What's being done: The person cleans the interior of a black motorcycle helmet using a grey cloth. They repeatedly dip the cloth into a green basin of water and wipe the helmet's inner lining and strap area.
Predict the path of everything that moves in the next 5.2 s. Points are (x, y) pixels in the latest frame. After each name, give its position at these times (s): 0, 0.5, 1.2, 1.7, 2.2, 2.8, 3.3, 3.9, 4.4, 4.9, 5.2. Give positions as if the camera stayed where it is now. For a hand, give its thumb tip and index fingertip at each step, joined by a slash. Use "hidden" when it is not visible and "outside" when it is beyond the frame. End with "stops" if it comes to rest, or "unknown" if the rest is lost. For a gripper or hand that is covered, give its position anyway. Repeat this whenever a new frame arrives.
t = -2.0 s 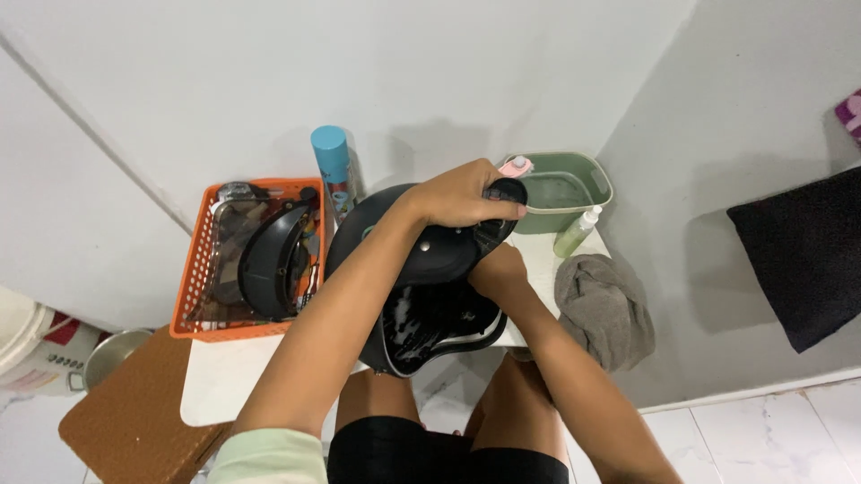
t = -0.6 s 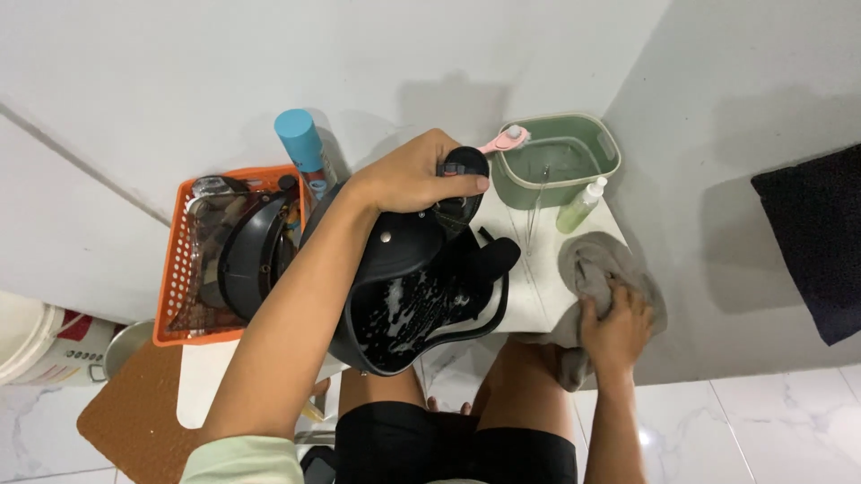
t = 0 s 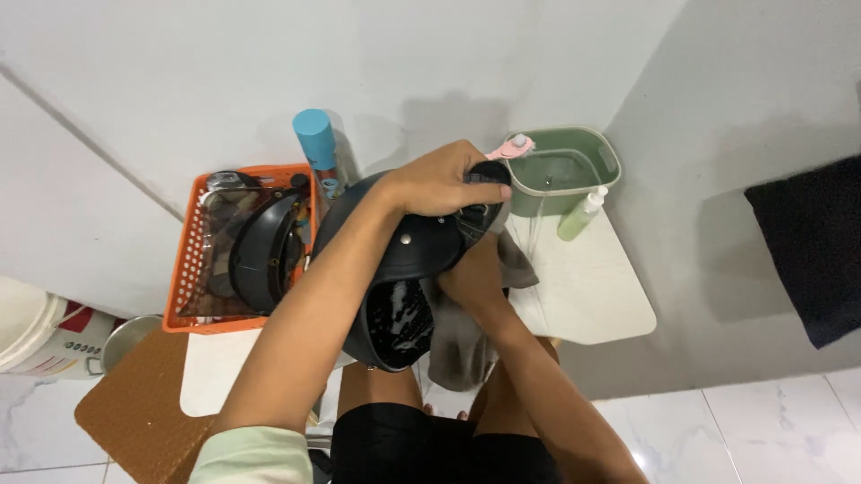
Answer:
grey cloth: (468, 323) (464, 329) (428, 370) (458, 327) (446, 350) (441, 362) (419, 371) (442, 345) (437, 350) (445, 336) (433, 329)
left hand: (511, 185)/(468, 203) (514, 201)/(480, 215) (512, 198)/(478, 215) (510, 196)/(474, 210) (524, 216)/(487, 224) (522, 211)/(481, 218) (512, 199)/(476, 209) (516, 202)/(479, 210) (501, 181)/(466, 195) (512, 192)/(481, 203) (502, 181)/(471, 197)
right hand: (463, 231)/(471, 203) (416, 270)/(419, 273) (393, 314)/(375, 321) (436, 246)/(424, 221) (417, 272)/(415, 259) (387, 331)/(407, 323) (405, 310)/(399, 315) (387, 289)/(397, 286) (396, 313)/(399, 282) (400, 287)/(403, 267) (419, 312)/(402, 296)

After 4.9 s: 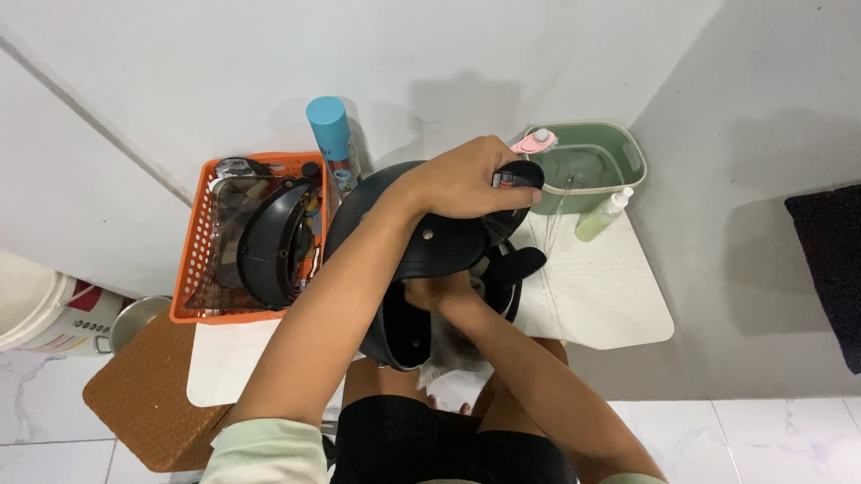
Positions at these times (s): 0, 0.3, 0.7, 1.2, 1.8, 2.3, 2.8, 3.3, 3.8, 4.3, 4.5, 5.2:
grey cloth: (457, 339) (446, 333) (666, 300) (619, 314) (528, 293) (630, 303) stops
left hand: (536, 193)/(502, 204) (526, 180)/(492, 197) (514, 185)/(462, 182) (522, 197)/(491, 211) (541, 206)/(503, 217) (513, 196)/(462, 195) (503, 185)/(471, 202) (503, 188)/(474, 204) (503, 192)/(470, 207) (488, 177)/(457, 195) (499, 181)/(466, 197) (487, 183)/(474, 202)
right hand: (410, 282)/(413, 262) (429, 311)/(412, 292) (712, 303)/(713, 309) (620, 315)/(620, 295) (462, 322)/(475, 308) (757, 296)/(756, 268) (533, 288)/(544, 262) (516, 241)/(505, 232) (398, 321)/(380, 318) (509, 306)/(498, 289) (512, 317)/(515, 291) (543, 292)/(552, 270)

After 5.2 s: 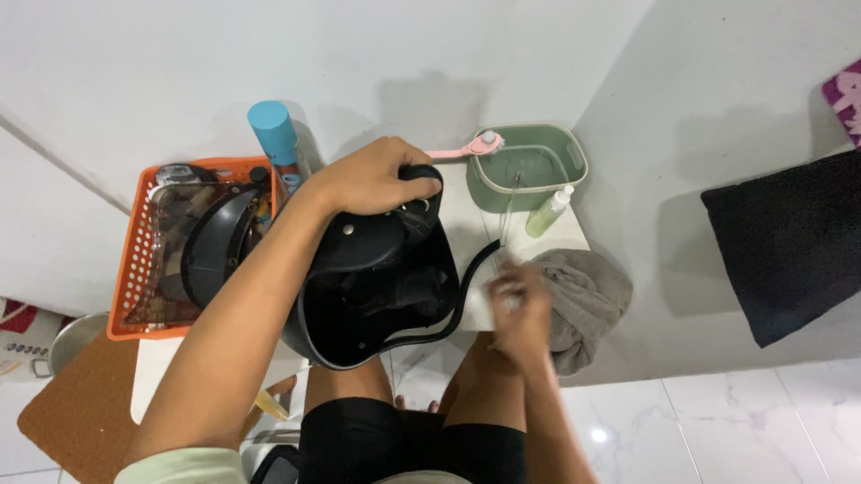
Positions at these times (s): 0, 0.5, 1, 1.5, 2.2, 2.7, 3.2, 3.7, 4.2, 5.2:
black motorcycle helmet: (366, 262) (380, 265) (370, 260) (371, 259) (376, 260) (383, 261) (384, 261) (380, 264) stops
clear toothbrush: (509, 210) (509, 210) (509, 210) (509, 210) (509, 210) (509, 210) (509, 210) (504, 267) (479, 288) (454, 316)
small green spray bottle: (548, 212) (552, 209) (518, 290) (471, 314) (472, 299) (560, 220) (541, 226) stops
left hand: (432, 185)/(421, 204) (467, 196)/(452, 208) (450, 185)/(431, 197) (466, 192)/(452, 203) (478, 197)/(464, 209) (484, 201)/(469, 210) (482, 202)/(468, 211) (486, 209)/(461, 222) (491, 216)/(462, 226) (492, 214)/(464, 223)
right hand: (494, 287)/(502, 266) (534, 212)/(556, 204) (524, 298)/(542, 237) (472, 339)/(465, 285) (478, 321)/(466, 279) (550, 219)/(577, 198) (503, 234)/(524, 210) (503, 271)/(499, 263) (491, 294)/(486, 296) (474, 310)/(469, 311)

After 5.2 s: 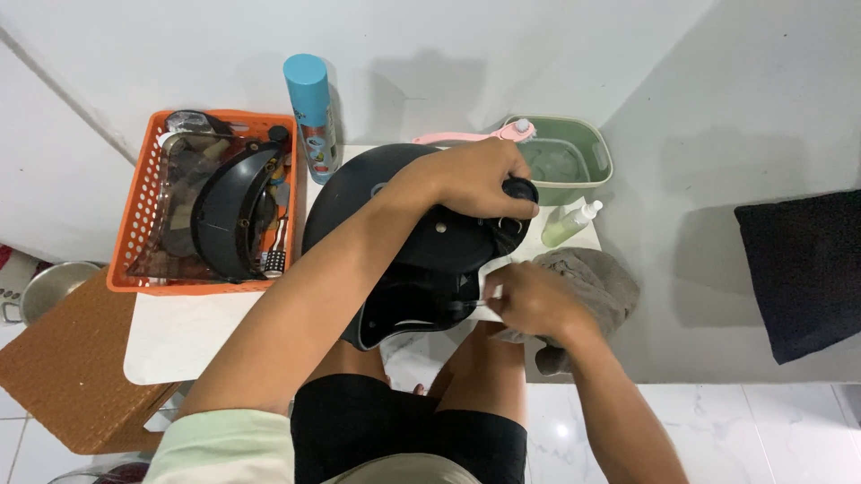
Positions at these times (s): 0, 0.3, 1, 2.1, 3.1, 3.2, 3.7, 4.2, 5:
clear toothbrush: (474, 304) (477, 303) (470, 273) (476, 276) (463, 302) (480, 300) (490, 274) (483, 269) (477, 297)
left hand: (531, 205)/(500, 210) (524, 198)/(494, 205) (526, 197)/(496, 204) (514, 197)/(492, 201) (515, 187)/(491, 196) (517, 186)/(493, 195) (514, 188)/(491, 195) (520, 194)/(494, 201) (510, 194)/(490, 199)
right hand: (491, 300)/(485, 300) (497, 303)/(488, 306) (478, 275)/(478, 276) (488, 280)/(485, 279) (490, 309)/(478, 309) (511, 310)/(500, 311) (518, 288)/(506, 285) (500, 274)/(493, 272) (507, 290)/(498, 286)

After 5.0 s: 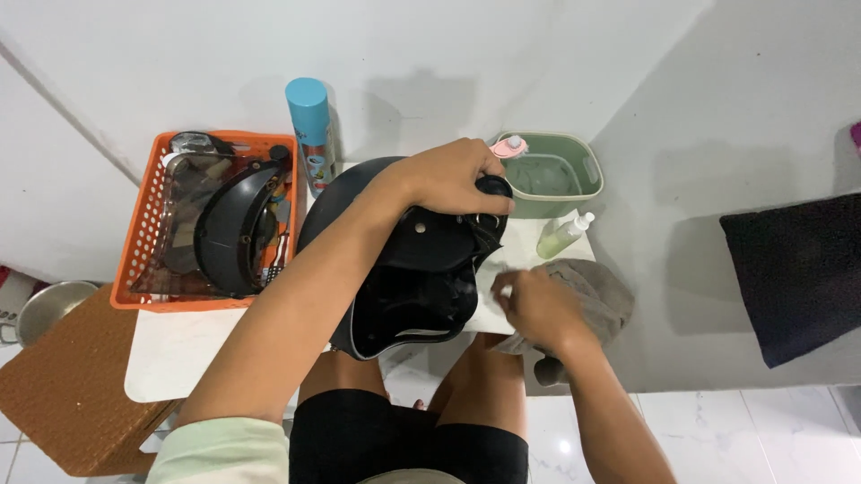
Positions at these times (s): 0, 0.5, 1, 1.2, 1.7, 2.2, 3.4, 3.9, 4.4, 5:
clear toothbrush: (476, 307) (472, 328) (464, 318) (440, 328) (421, 319) (432, 268) (559, 276) (532, 213) stops
small green spray bottle: (565, 235) (565, 235) (565, 235) (565, 235) (565, 235) (565, 235) (565, 235) (565, 235) (585, 234) (468, 303)
left hand: (507, 206)/(487, 211) (520, 215)/(500, 220) (505, 203)/(486, 206) (503, 198)/(486, 204) (491, 187)/(476, 194) (482, 182)/(465, 189) (487, 177)/(472, 187) (502, 190)/(487, 196) (499, 188)/(485, 194) (510, 195)/(494, 201)
right hand: (506, 300)/(497, 296) (501, 330)/(489, 337) (482, 325)/(487, 322) (460, 329)/(455, 330) (448, 332)/(444, 325) (431, 279)/(434, 272) (569, 304)/(560, 289) (523, 234)/(534, 227) (571, 225)/(602, 213) (456, 313)/(455, 276)

